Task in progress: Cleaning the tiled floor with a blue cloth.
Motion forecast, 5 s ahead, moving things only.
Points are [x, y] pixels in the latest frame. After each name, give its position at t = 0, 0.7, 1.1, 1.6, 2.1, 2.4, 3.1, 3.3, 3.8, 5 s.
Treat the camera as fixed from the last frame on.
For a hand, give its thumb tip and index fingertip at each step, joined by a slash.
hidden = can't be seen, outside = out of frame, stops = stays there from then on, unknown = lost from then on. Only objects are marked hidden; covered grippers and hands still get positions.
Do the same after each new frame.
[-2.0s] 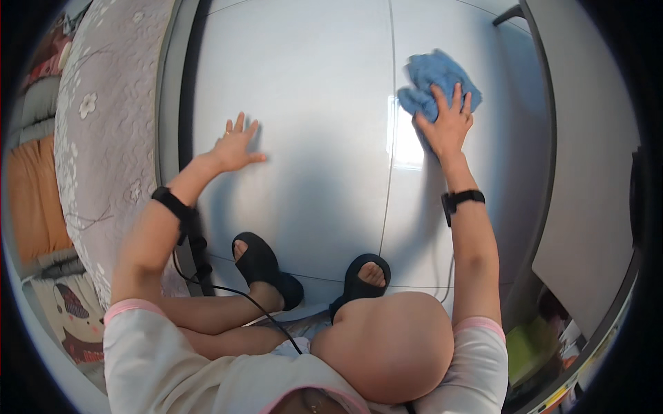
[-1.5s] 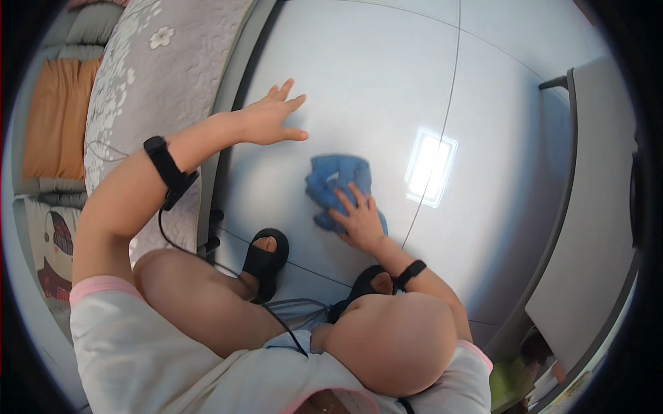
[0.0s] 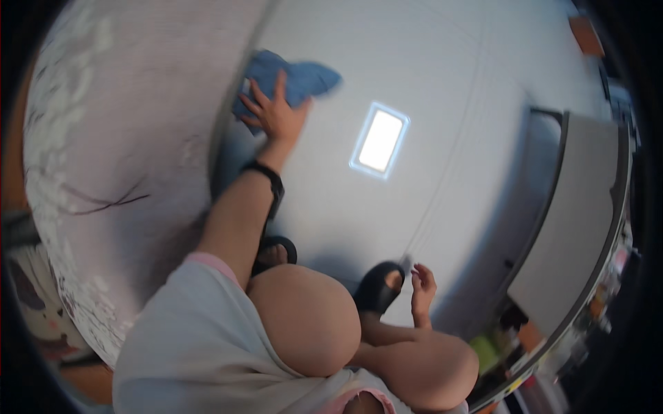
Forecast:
blue cloth: [282, 85] [406, 218] [400, 223] [449, 260] [412, 303] [423, 278] [409, 336] stops
slatted wastebasket with yellow-green liner: hidden hidden [385, 388] [385, 388] [385, 388] [385, 388] [368, 390] [371, 379] [401, 389] [499, 256]
left hand: [308, 100]/[283, 73] [384, 248]/[408, 240] [353, 227]/[394, 197] [298, 184]/[330, 129] [304, 183]/[334, 128] [300, 176]/[331, 125] [310, 189]/[339, 138] [322, 191]/[344, 142] [352, 187]/[356, 157] [307, 195]/[333, 148]
right hand: [413, 275]/[418, 265] [389, 340]/[375, 332] [364, 268]/[400, 244] [435, 254]/[453, 250] [410, 292]/[424, 298] [405, 273]/[427, 272] [395, 378]/[408, 383] [344, 395]/[348, 400] [378, 397]/[381, 393] [411, 292]/[437, 296]

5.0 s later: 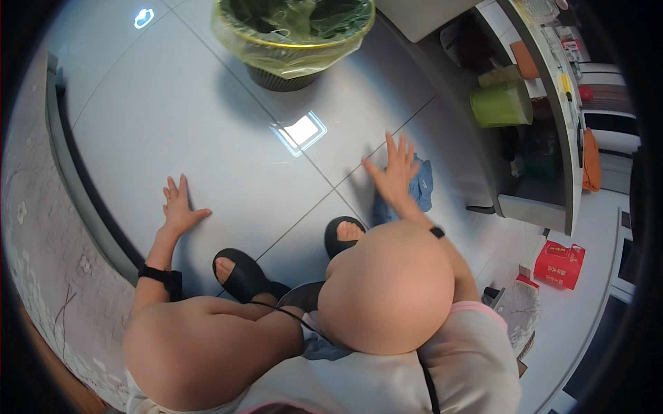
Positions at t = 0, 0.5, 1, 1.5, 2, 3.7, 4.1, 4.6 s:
blue cloth: [412, 188] [405, 176] [405, 112] [352, 113] [310, 121] [197, 255] [265, 335] [232, 309]
left hand: [208, 214]/[182, 175] [197, 208]/[172, 168] [217, 211]/[195, 166] [239, 195]/[192, 156] [248, 191]/[202, 156] [210, 382]/[185, 363] [294, 348]/[268, 339] [308, 335]/[277, 344]
right hand: [362, 163]/[389, 135] [380, 182]/[399, 164] [385, 123]/[401, 103] [348, 144]/[344, 118] [324, 155]/[311, 131] [213, 243]/[189, 221] [295, 307]/[275, 318] [246, 276]/[218, 274]

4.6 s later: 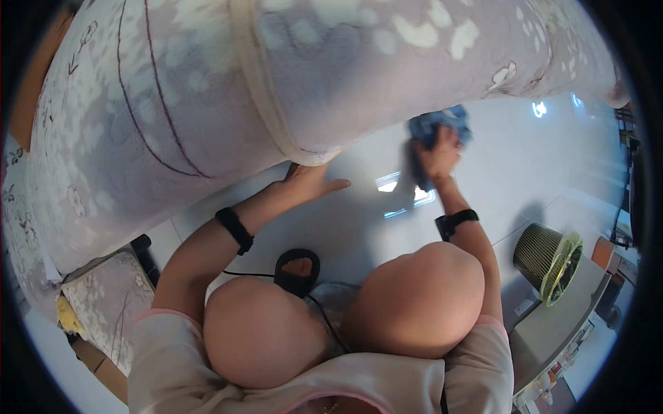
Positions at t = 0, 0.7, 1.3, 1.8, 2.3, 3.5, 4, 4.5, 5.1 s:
blue cloth: [439, 131] [426, 174] [411, 215] [417, 183] [444, 300] [462, 307] [428, 218] [432, 333] [438, 315]
left hand: [345, 189]/[337, 137] [344, 160]/[348, 123] [399, 247]/[421, 216] [333, 198]/[355, 139] [324, 194]/[349, 135] [319, 187]/[348, 131] [318, 179]/[349, 128] [319, 184]/[349, 131] [332, 188]/[354, 134]
right hand: [418, 145]/[438, 124] [433, 329]/[420, 308] [391, 295]/[412, 277] [392, 201]/[406, 178] [425, 298]/[442, 299] [460, 296]/[468, 304] [407, 221]/[421, 206] [435, 323]/[441, 332] [372, 355]/[376, 347]

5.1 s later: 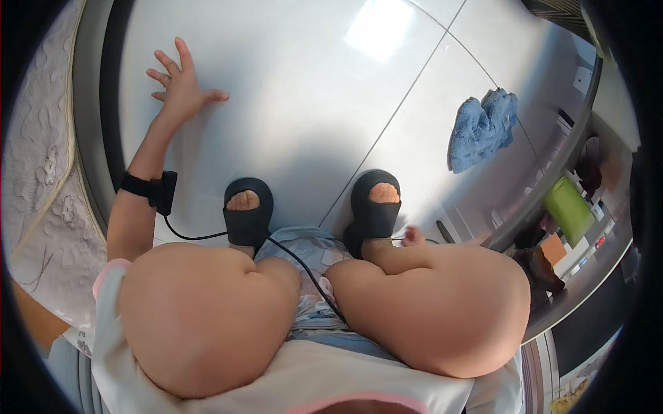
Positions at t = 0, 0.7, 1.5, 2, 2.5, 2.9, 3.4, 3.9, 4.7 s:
blue cloth: [483, 128] [483, 128] [483, 128] [483, 128] [486, 123] [393, 15] [481, 100] [467, 138] [461, 188]
left hand: [225, 92]/[180, 40] [241, 77]/[200, 27] [233, 79]/[190, 32] [228, 81]/[186, 32] [252, 98]/[221, 26] [247, 101]/[217, 29] [240, 93]/[216, 22] [245, 93]/[222, 21] [247, 92]/[232, 30]
right hand: [414, 238]/[416, 223] [296, 367]/[332, 318] [393, 276]/[387, 263] [373, 263]/[388, 245] [458, 112]/[498, 109] [349, 36]/[372, 0] [459, 94]/[486, 91] [444, 124]/[471, 126] [454, 176]/[472, 186]

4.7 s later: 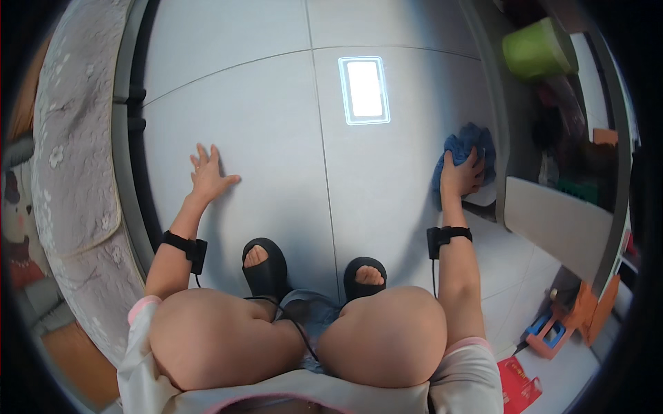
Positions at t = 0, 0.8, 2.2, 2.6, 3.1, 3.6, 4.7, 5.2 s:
blue cloth: [465, 158] [305, 207] [234, 181] [196, 155] [224, 219] [319, 159] [198, 243] [342, 203]
left hand: [234, 181]/[205, 146] [208, 182]/[188, 127] [262, 253]/[213, 241] [283, 238]/[228, 229] [256, 252]/[242, 258] [259, 244]/[233, 251] [201, 228]/[177, 230] [367, 220]/[363, 193]
right hand: [449, 153]/[475, 149] [321, 233]/[298, 223] [260, 189]/[232, 175] [208, 165]/[182, 153] [259, 219]/[226, 230] [349, 177]/[325, 148] [364, 161]/[354, 131] [366, 185]/[357, 162]

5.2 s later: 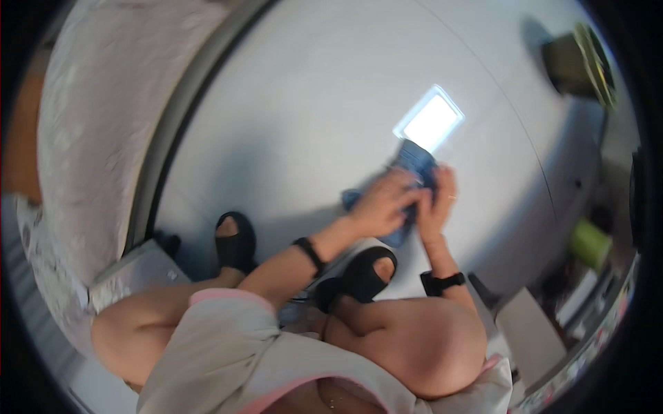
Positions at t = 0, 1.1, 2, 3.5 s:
blue cloth: [400, 186] [443, 217] [472, 166] [436, 299]
left hand: [402, 213]/[420, 193] [323, 123]/[287, 98] [300, 103]/[271, 88] [194, 219]/[206, 217]
right hand: [424, 191]/[436, 170] [438, 222]/[449, 205] [441, 192]/[477, 145] [438, 310]/[431, 265]

